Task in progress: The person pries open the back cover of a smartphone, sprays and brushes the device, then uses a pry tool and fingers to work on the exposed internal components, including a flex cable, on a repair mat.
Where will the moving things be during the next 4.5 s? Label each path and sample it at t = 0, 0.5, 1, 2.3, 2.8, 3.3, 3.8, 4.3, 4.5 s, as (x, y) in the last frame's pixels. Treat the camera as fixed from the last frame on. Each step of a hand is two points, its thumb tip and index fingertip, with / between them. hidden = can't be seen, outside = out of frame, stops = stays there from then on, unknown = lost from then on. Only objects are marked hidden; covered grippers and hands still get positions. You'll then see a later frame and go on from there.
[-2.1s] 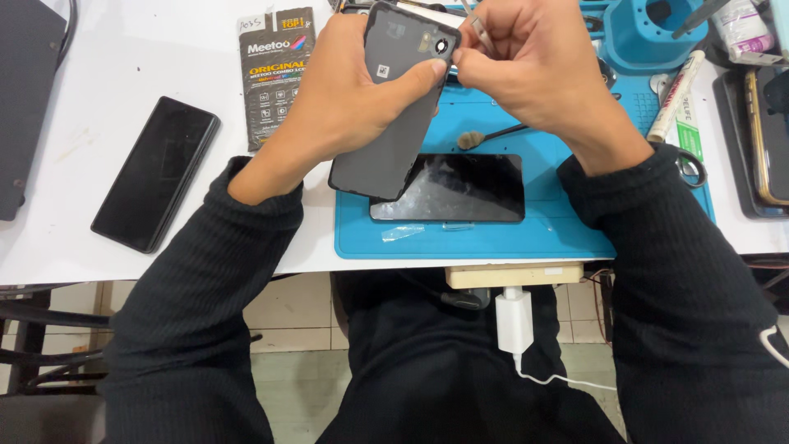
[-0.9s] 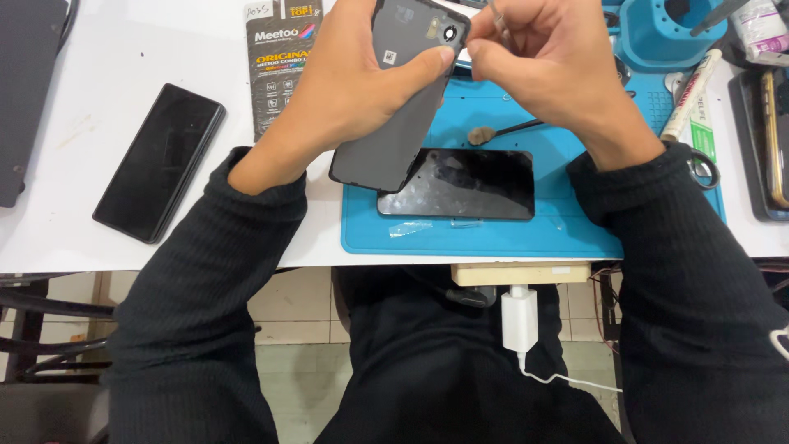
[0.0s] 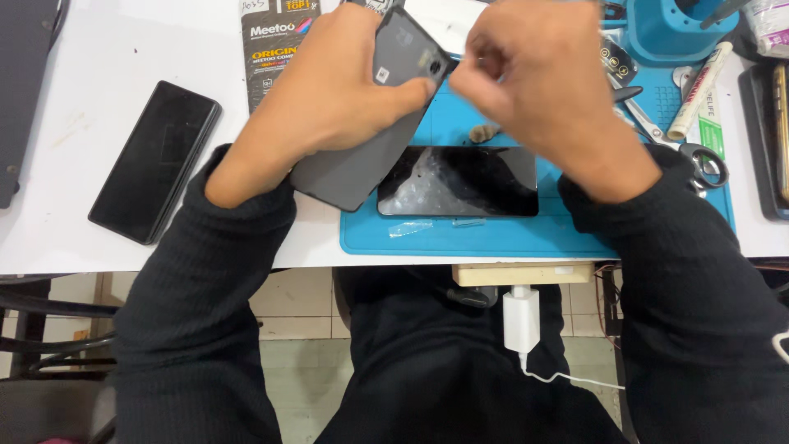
grey phone back cover: (375, 118) (369, 116) (372, 120) (368, 123) (362, 128) (358, 137) (356, 141) (351, 144) (353, 148)
thin metal pry tool: (479, 39) (468, 63) (438, 90) (472, 70) (474, 80) (462, 88) (455, 107) (453, 108) (452, 116)
left hand: (424, 90)/(401, 36) (419, 77)/(395, 5) (424, 87)/(392, 46) (421, 104)/(395, 56) (417, 107)/(392, 56) (414, 120)/(396, 64) (412, 128)/(392, 88) (410, 134)/(390, 88) (412, 137)/(396, 89)
right hand: (477, 54)/(487, 61) (451, 71)/(453, 52) (452, 96)/(466, 77) (447, 97)/(454, 102) (447, 102)/(445, 102) (453, 107)/(447, 108) (441, 125)/(450, 116) (441, 128)/(447, 124) (443, 130)/(452, 125)

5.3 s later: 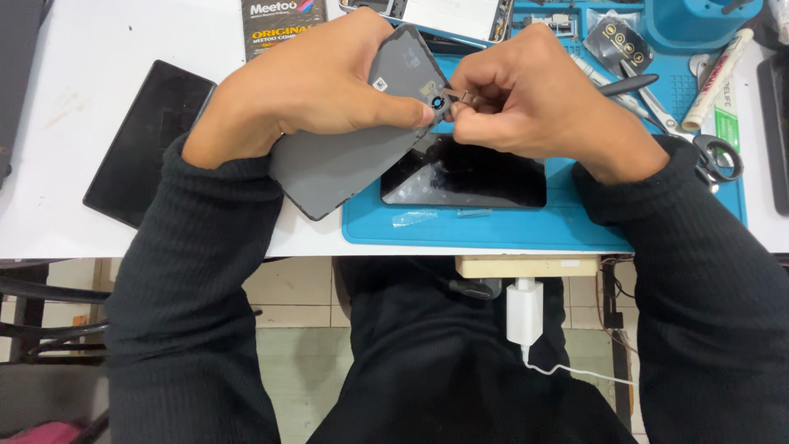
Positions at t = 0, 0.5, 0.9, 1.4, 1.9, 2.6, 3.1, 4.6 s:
grey phone back cover: (362, 131) (358, 131) (355, 128) (350, 126) (347, 121) (349, 126) (348, 125) (322, 70)
thin metal pry tool: (469, 97) (470, 96) (475, 90) (470, 89) (481, 67) (463, 92) (456, 95) hidden
left hand: (421, 122)/(409, 79) (418, 123)/(404, 81) (415, 122)/(407, 78) (411, 124)/(396, 88) (408, 117)/(385, 72) (409, 123)/(391, 87) (412, 120)/(401, 74) outside
right hand: (459, 114)/(466, 109) (453, 118)/(463, 116) (461, 111)/(453, 116) (439, 108)/(450, 121) (450, 112)/(452, 99) (450, 111)/(446, 106) (439, 117)/(441, 110) (456, 223)/(466, 137)

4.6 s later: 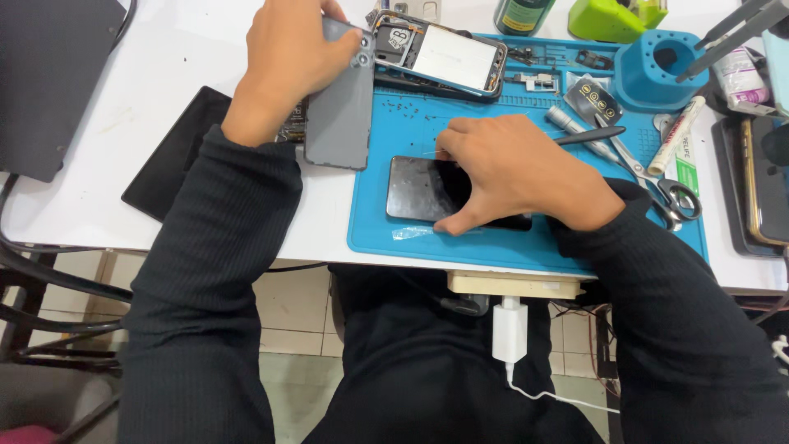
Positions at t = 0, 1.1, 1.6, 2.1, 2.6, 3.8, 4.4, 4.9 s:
grey phone back cover: (340, 99) (351, 137) stops
opened smartphone with orange flex cable: (454, 192) (384, 50) (380, 41) (381, 39) (424, 87) (365, 46) (370, 52) (378, 77)
thin metal pry tool: hidden (489, 66) (457, 106) (457, 105) hidden hidden (450, 140) hidden
left hand: (376, 23)/(347, 4) outside outside outside outside/(431, 18) outside (304, 2)/outside outside/(391, 14)
right hand: (441, 226)/(453, 157) (460, 95)/(465, 48) (417, 129)/(420, 83) (417, 128)/(415, 66) (444, 82)/(449, 76) (406, 145)/(418, 87) (405, 148)/(406, 80) (463, 106)/(457, 78)

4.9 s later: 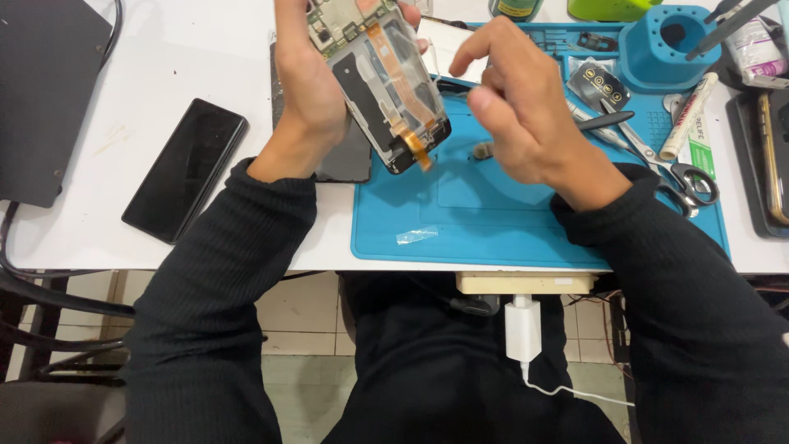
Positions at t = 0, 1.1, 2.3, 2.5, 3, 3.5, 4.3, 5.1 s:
opened smartphone with orange flex cable: (376, 76) (369, 60) (369, 76) (367, 70) (373, 76) (374, 71) stops
thin metal pry tool: hidden (455, 103) (450, 114) (452, 114) (452, 117) (453, 114) (469, 113) (465, 110)
left hand: outside/(385, 9) outside outside (290, 0)/outside (296, 1)/(373, 2) (315, 7)/outside (297, 9)/(373, 2) (281, 13)/(373, 13)
right hand: (468, 102)/(460, 72) (440, 111)/(440, 99) (425, 121)/(430, 108) (421, 117)/(432, 108) (420, 126)/(425, 115) (423, 123)/(433, 114) (433, 121)/(435, 112) (459, 126)/(426, 112)

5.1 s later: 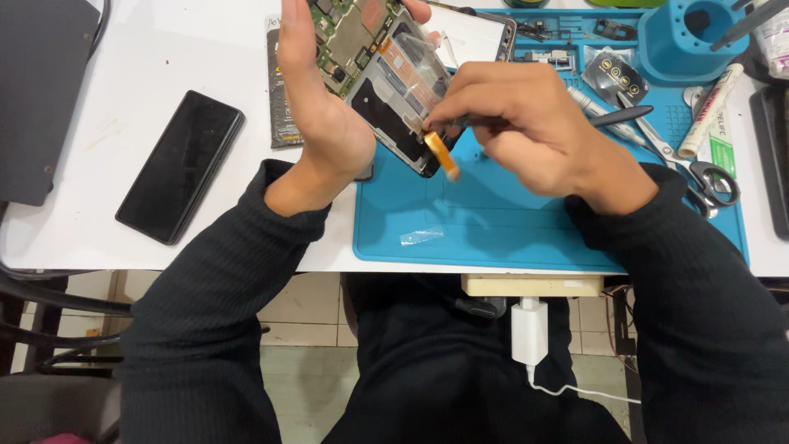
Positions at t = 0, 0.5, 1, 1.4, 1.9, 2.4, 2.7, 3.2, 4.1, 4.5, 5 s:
opened smartphone with orange flex cable: (385, 76) (382, 69) (367, 63) (367, 65) (396, 84) (415, 108) (418, 108) (423, 108) (383, 76) (378, 65) (359, 51)
thin metal pry tool: (478, 120) (479, 110) (433, 99) (432, 99) hidden hidden hidden (411, 164) (448, 140) (466, 128) (460, 126)
left hand: (285, 22)/(383, 19) (281, 29)/(361, 4) (305, 50)/outside (300, 56)/outside outside/(410, 7) (386, 12)/(443, 39) (397, 12)/(459, 27) (404, 14)/(460, 33) (335, 14)/(376, 15) (319, 15)/(355, 1) (295, 49)/outside
right hand: (471, 136)/(437, 121) (433, 142)/(439, 117) (442, 106)/(450, 100) (441, 106)/(453, 99) (434, 123)/(438, 106) (440, 138)/(432, 128) (454, 135)/(438, 137) (436, 157)/(433, 152) (440, 131)/(441, 118) (430, 136)/(453, 126) (427, 118)/(455, 120)

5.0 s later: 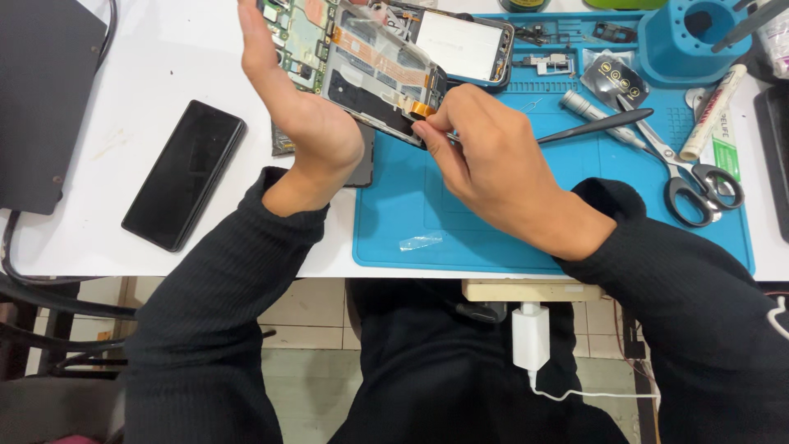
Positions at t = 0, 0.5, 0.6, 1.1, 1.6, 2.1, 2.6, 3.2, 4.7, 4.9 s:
opened smartphone with orange flex cable: (351, 64) (350, 61) (346, 62) (343, 60) (336, 54) (333, 48) (313, 41) (312, 43) (328, 52) (326, 51)
thin metal pry tool: (451, 136) (449, 132) (450, 136) (450, 133) (451, 129) (433, 141) (390, 114) (384, 110) (392, 103) (390, 120)
left hand: (288, 64)/outside (308, 63)/(246, 8) (308, 58)/(241, 7) (296, 39)/outside (284, 31)/outside (287, 30)/outside (225, 14)/outside (201, 16)/outside (207, 33)/(243, 7) (218, 32)/(238, 6)
right hand: (419, 128)/(447, 130) (419, 125)/(441, 127) (419, 130)/(441, 131) (485, 94)/(492, 80) (467, 150)/(488, 131) (433, 176)/(462, 161) (420, 160)/(404, 133) (424, 155)/(401, 128) (424, 143)/(403, 119) (420, 169)/(409, 139)

